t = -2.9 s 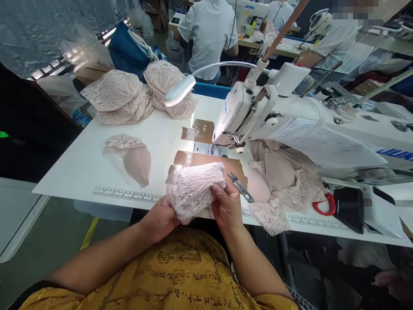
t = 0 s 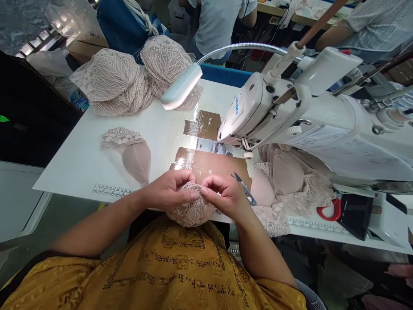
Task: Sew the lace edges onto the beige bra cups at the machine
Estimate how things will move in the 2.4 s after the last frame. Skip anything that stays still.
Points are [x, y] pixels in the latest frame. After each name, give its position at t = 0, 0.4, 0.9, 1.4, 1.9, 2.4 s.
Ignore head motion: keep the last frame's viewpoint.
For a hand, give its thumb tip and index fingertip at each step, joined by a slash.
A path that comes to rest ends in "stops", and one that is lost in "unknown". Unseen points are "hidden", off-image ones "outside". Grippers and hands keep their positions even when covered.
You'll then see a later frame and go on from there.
beige lace-covered bra cup: [190, 208] [193, 204] [181, 143] [195, 167] [195, 151] [194, 153]
left hand: [200, 195]/[191, 193] [208, 187]/[199, 191] [196, 150]/[192, 156] [213, 166]/[212, 169] [213, 155]/[218, 152] [193, 199]/[198, 201]
right hand: [198, 189]/[203, 196] [203, 184]/[207, 188] [233, 167]/[229, 171] [219, 168]/[210, 166] [221, 165]/[213, 155] [227, 162]/[217, 154]

